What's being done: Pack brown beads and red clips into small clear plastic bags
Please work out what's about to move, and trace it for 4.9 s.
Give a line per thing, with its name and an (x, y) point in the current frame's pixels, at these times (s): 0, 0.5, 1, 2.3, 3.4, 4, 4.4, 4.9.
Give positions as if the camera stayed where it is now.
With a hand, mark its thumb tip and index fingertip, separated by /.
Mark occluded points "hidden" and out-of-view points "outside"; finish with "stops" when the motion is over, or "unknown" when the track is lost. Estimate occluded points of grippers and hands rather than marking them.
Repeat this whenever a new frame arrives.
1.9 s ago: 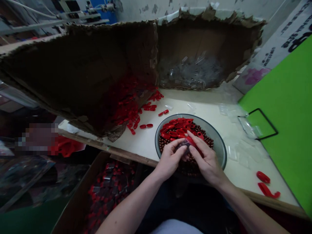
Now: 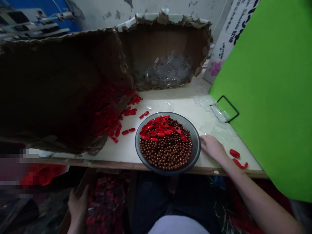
small clear plastic bead case: hidden (201, 132) (175, 145) (169, 139) (172, 144) (165, 145) (153, 143) (158, 142)
right hand: (200, 142)/(199, 139) (201, 134)/(202, 124) (180, 146)/(177, 145) (176, 137)/(173, 132) (178, 147)/(171, 136) (180, 145)/(180, 142) (185, 131)/(185, 132) (176, 132)/(177, 129)

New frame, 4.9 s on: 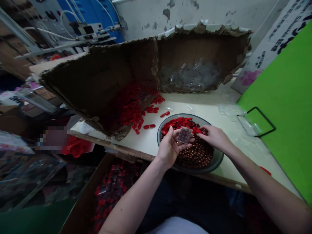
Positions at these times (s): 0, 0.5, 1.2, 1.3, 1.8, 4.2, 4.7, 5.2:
small clear plastic bead case: (184, 136) (186, 140) (188, 143) (189, 143) (205, 157) hidden hidden hidden
red plastic clip cap: (197, 131) (199, 131) (194, 139) (194, 138) (212, 154) hidden hidden hidden
small clear plastic bead case: hidden hidden hidden hidden hidden (199, 147) (186, 146) (193, 139)
left hand: (173, 126)/(188, 129) (190, 139)/(191, 136) (193, 143)/(195, 140) (194, 143)/(196, 140) (210, 153)/(208, 156) (151, 142)/(153, 136) (170, 143)/(176, 140) (194, 146)/(193, 138)
right hand: (198, 133)/(198, 131) (202, 136)/(196, 125) (202, 146)/(192, 134) (202, 146)/(193, 134) (208, 130)/(198, 126) (198, 146)/(199, 149) (190, 150)/(186, 147) (194, 144)/(192, 137)

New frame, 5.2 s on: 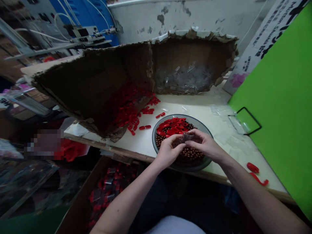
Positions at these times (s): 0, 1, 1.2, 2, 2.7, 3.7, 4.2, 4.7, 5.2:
small clear plastic bead case: (186, 138) (179, 137) (177, 133) (185, 131) (173, 130) (171, 135) (175, 137) (176, 139) (186, 145)
red plastic clip cap: hidden hidden hidden hidden hidden (182, 135) (184, 141) (188, 138) (198, 135)
left hand: (186, 145)/(186, 138) (179, 144)/(178, 136) (179, 141)/(177, 132) (188, 140)/(185, 129) (174, 134)/(170, 131) (174, 136)/(174, 133) (183, 137)/(177, 134) (183, 138)/(178, 135) (190, 146)/(191, 143)
right hand: (186, 143)/(184, 137) (192, 140)/(189, 138) (191, 135)/(188, 133) (183, 138)/(179, 135) (189, 133)/(187, 133) (188, 134)/(184, 132) (185, 133)/(188, 130) (185, 141)/(192, 137) (198, 140)/(199, 130)

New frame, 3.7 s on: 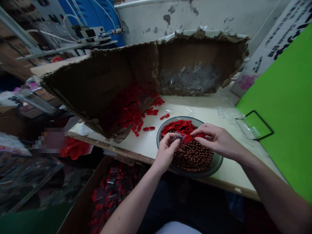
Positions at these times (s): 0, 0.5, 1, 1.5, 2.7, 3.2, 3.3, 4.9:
small clear plastic bead case: (177, 138) (182, 141) (183, 142) (194, 150) (196, 158) (193, 159) (204, 162) hidden
red plastic clip cap: (189, 138) (192, 145) (196, 142) (208, 140) (203, 154) (203, 154) (213, 159) hidden
left hand: (181, 140)/(181, 137) (191, 142)/(184, 138) (191, 142)/(185, 139) (199, 151)/(200, 148) (201, 156)/(197, 157) (201, 150)/(196, 157) (210, 156)/(204, 163) (120, 160)/(115, 156)
right hand: (196, 138)/(192, 136) (193, 137)/(196, 134) (193, 146)/(200, 141) (208, 145)/(209, 135) (201, 125)/(194, 136) (196, 137)/(181, 137) (195, 130)/(178, 137) (242, 163)/(237, 153)

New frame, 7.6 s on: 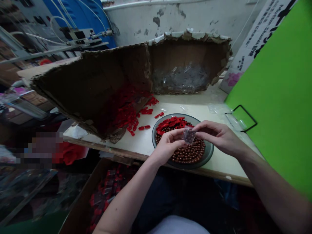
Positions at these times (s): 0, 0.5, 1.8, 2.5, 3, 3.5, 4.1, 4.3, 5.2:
small clear plastic bead case: (189, 136) (180, 134) (179, 138) (179, 138) (180, 139) (178, 141) (184, 146) (184, 149) hidden
red plastic clip cap: hidden hidden (189, 129) (187, 130) (188, 132) (186, 133) (189, 140) (188, 143) hidden
left hand: (188, 143)/(191, 130) (180, 137)/(182, 129) (183, 140)/(184, 135) (181, 139)/(183, 133) (181, 140)/(186, 136) (183, 141)/(184, 138) (184, 135)/(182, 141) (184, 134)/(183, 143) unknown
right hand: (196, 134)/(193, 132) (191, 130)/(189, 128) (186, 135)/(183, 129) (185, 135)/(184, 130) (186, 139)/(185, 132) (182, 135)/(185, 131) (179, 126)/(178, 133) (181, 127)/(170, 128) (208, 139)/(203, 135)

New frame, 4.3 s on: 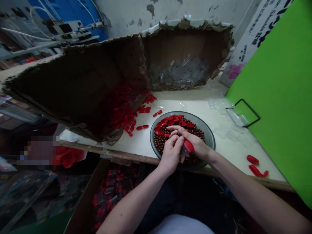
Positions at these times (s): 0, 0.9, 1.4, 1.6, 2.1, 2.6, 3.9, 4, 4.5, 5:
small clear plastic bead case: hidden hidden (219, 131) (224, 126) (195, 140) (183, 143) (188, 135) (188, 136) (186, 134) (183, 133)
right hand: (181, 128)/(169, 129) (210, 138)/(205, 133) (214, 131)/(215, 127) (221, 130)/(224, 120) (197, 138)/(195, 141) (184, 147)/(181, 146) (193, 137)/(189, 128) (193, 137)/(188, 127) (192, 135)/(190, 121) (186, 133)/(185, 121)

